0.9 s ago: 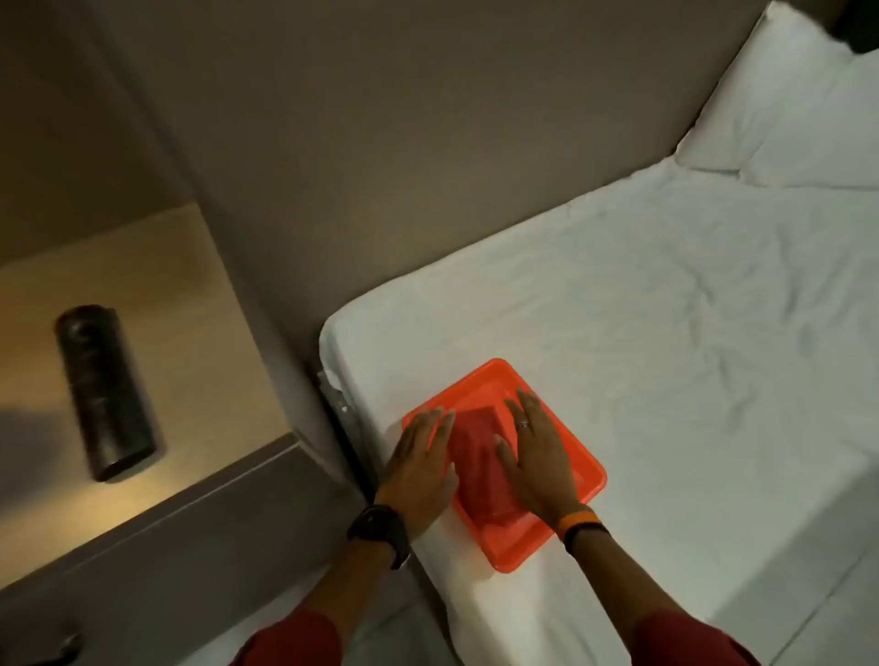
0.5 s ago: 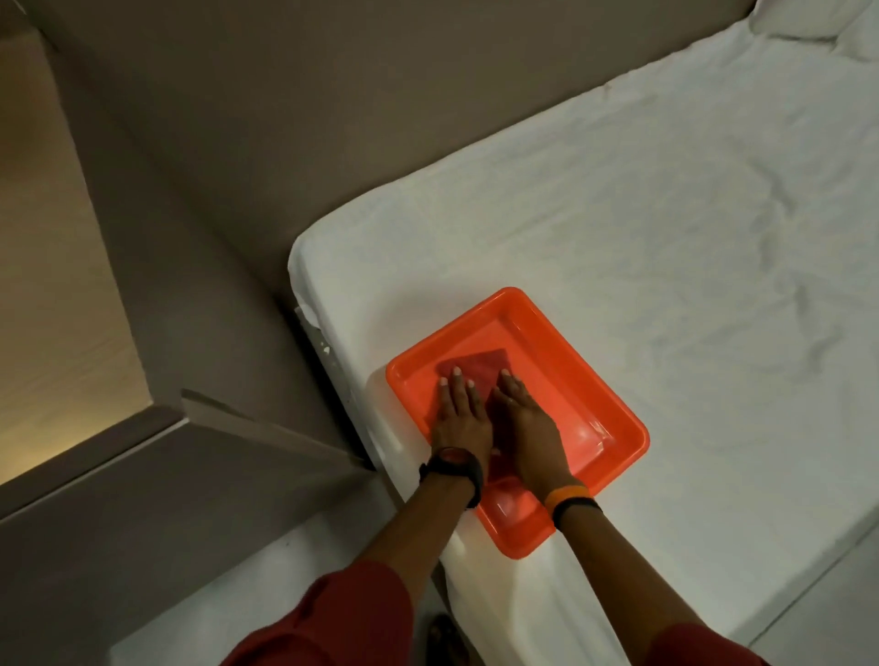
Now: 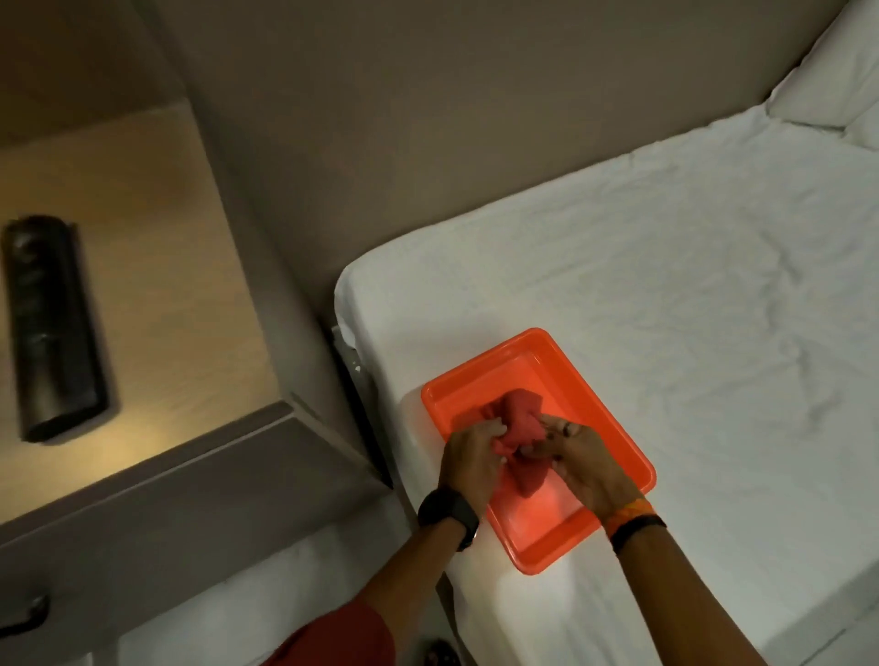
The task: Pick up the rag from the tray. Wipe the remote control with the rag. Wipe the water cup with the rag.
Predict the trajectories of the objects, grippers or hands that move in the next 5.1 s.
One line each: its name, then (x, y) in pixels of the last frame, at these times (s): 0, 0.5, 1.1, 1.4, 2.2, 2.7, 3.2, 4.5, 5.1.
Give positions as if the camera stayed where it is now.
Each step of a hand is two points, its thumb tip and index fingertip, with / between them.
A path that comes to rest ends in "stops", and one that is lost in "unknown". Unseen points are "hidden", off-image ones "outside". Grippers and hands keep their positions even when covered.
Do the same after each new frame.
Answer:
red rag: (521, 434) (54, 346) outside outside (116, 401) (69, 420) hidden outside outside
black remote control: (54, 327) (54, 327) (54, 327) (54, 327) (36, 298) (71, 291) stops
left hand: (497, 453)/(505, 440) (65, 420)/(31, 297) (19, 407)/outside (45, 407)/outside (35, 282)/(22, 278) outside outside outside outside
right hand: (524, 454)/(519, 423) (93, 324)/(121, 279) outside outside (211, 371)/(127, 315) (144, 382)/(123, 319) outside outside outside

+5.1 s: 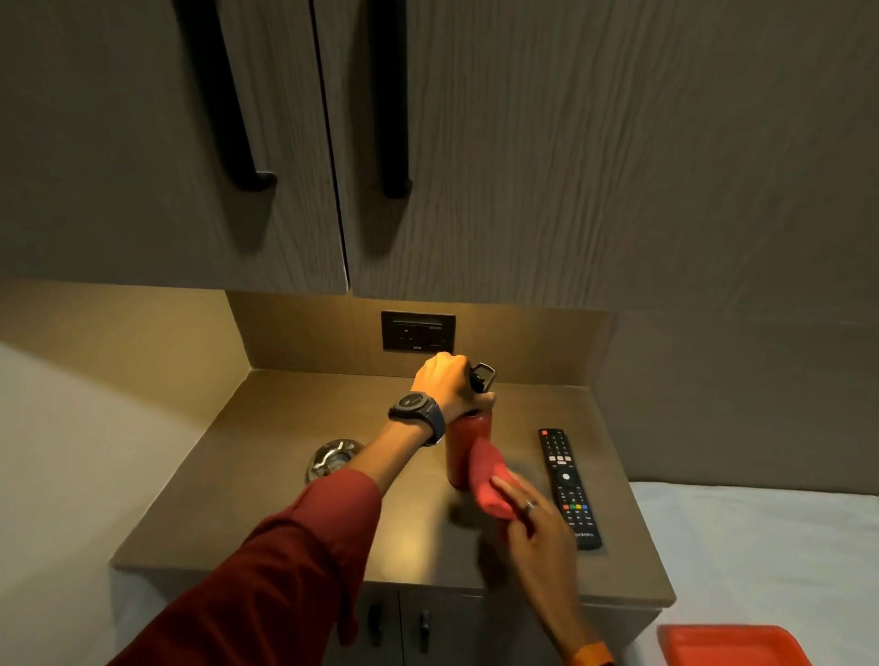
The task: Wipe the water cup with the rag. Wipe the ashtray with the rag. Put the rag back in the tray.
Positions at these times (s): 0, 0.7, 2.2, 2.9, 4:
red rag: (490, 481) (452, 545) (358, 465) (377, 527) outside
left hand: (494, 398)/(465, 385) (498, 421)/(481, 395) (339, 493)/(284, 415) (346, 504)/(330, 451) outside
right hand: (505, 519)/(491, 477) (461, 540)/(445, 511) (370, 449)/(346, 441) (395, 518)/(377, 496) outside

